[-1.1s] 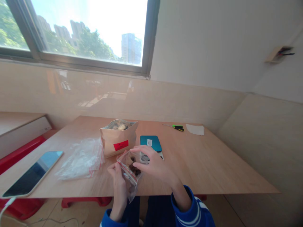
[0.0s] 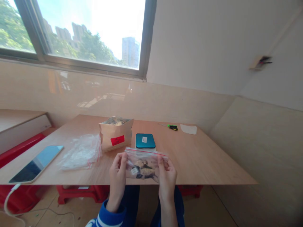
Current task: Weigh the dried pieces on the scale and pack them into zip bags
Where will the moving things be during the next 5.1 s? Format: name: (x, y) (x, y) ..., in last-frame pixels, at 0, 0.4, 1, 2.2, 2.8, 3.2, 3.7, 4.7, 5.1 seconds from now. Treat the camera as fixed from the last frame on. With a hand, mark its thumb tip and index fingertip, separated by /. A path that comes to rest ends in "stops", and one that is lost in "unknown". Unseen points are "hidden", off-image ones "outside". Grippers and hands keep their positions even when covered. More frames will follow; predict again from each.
clear zip bag filled with dried pieces: (143, 166) (143, 169) (142, 169) (137, 168) (135, 170) (136, 169) (137, 172) (139, 174) (139, 177)
left hand: (126, 154)/(129, 159) (127, 156)/(129, 159) (125, 155)/(126, 155) (124, 158)/(124, 159) (119, 159)/(117, 160) (126, 159)/(126, 159) (126, 161)/(126, 162) (130, 165)/(130, 164) (130, 170)/(133, 166)
right hand: (158, 156)/(155, 157) (159, 156)/(155, 158) (163, 159)/(158, 159) (152, 156)/(149, 156) (151, 160)/(149, 161) (149, 161)/(147, 157) (149, 161)/(149, 164) (148, 166)/(147, 170) (147, 170)/(144, 168)

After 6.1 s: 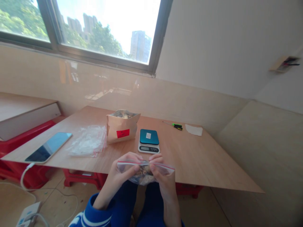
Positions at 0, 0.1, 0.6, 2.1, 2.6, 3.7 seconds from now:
left hand: (139, 164)/(138, 166) (137, 163)/(137, 165) (135, 161)/(133, 162) (138, 162)/(138, 162) (139, 162)/(139, 165) (141, 161)/(141, 165)
right hand: (150, 163)/(149, 166) (150, 163)/(148, 164) (151, 161)/(150, 162) (147, 163)/(148, 164) (146, 163)/(146, 161) (145, 162)/(144, 161)

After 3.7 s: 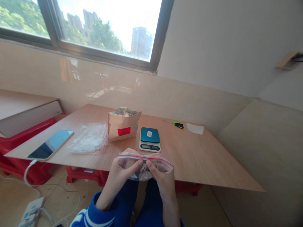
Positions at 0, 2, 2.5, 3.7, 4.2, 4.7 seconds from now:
clear zip bag filled with dried pieces: (144, 168) (177, 146) (175, 143) stops
brown paper pouch with red label: (124, 124) (124, 124) (124, 124) (123, 138) stops
left hand: (142, 159)/(142, 163) (105, 140)/(120, 148) (115, 142)/(119, 146) (122, 147)/(122, 153) (123, 148)/(124, 154) (119, 146)/(119, 153)
right hand: (146, 160)/(146, 159) (188, 132)/(188, 137) (170, 141)/(173, 136) unknown

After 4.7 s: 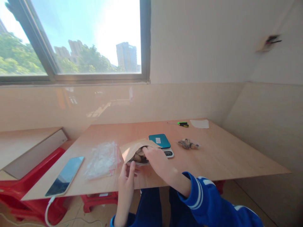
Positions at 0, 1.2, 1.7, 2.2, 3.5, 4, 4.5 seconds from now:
bunch of pale dried slices: (144, 151) (159, 141) stops
left hand: (135, 162)/(137, 169) (133, 162)/(134, 167) (135, 162)/(135, 167) (138, 164)/(138, 169) (132, 164)/(123, 155) (134, 164)/(124, 154) (136, 158)/(129, 149)
right hand: (149, 153)/(144, 153) (161, 138)/(162, 142) (145, 159)/(138, 163) unknown

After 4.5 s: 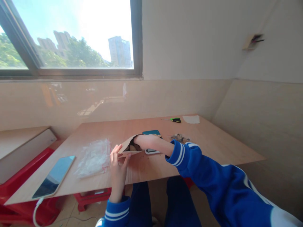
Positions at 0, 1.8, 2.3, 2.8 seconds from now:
brown paper pouch with red label: (129, 146) hidden (126, 132) (129, 130)
right hand: (135, 145)/(130, 146) (181, 154)/(177, 155) (187, 158)/(183, 159) (181, 161)/(176, 163)

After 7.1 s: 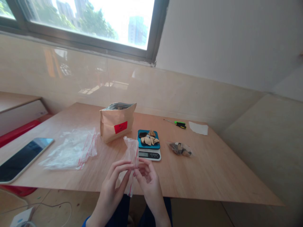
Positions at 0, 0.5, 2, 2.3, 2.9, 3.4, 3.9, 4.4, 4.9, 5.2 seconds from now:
brown paper pouch with red label: (117, 122) (117, 122) (120, 135) (120, 134) (121, 135) (125, 133) (121, 126) (118, 121) stops
empty clear zip bag: (131, 161) (179, 174) (182, 174) stops
dark dried slice: hidden hidden hidden hidden hidden (141, 140) (164, 146) (152, 130) (146, 131) (156, 132)
left hand: (127, 173)/(135, 168) (103, 142)/(101, 133) (119, 141)/(122, 132) (119, 141)/(122, 133) (117, 140)/(120, 132) (113, 131)/(116, 126) unknown
right hand: (136, 169)/(136, 160) (190, 173)/(189, 170) unknown

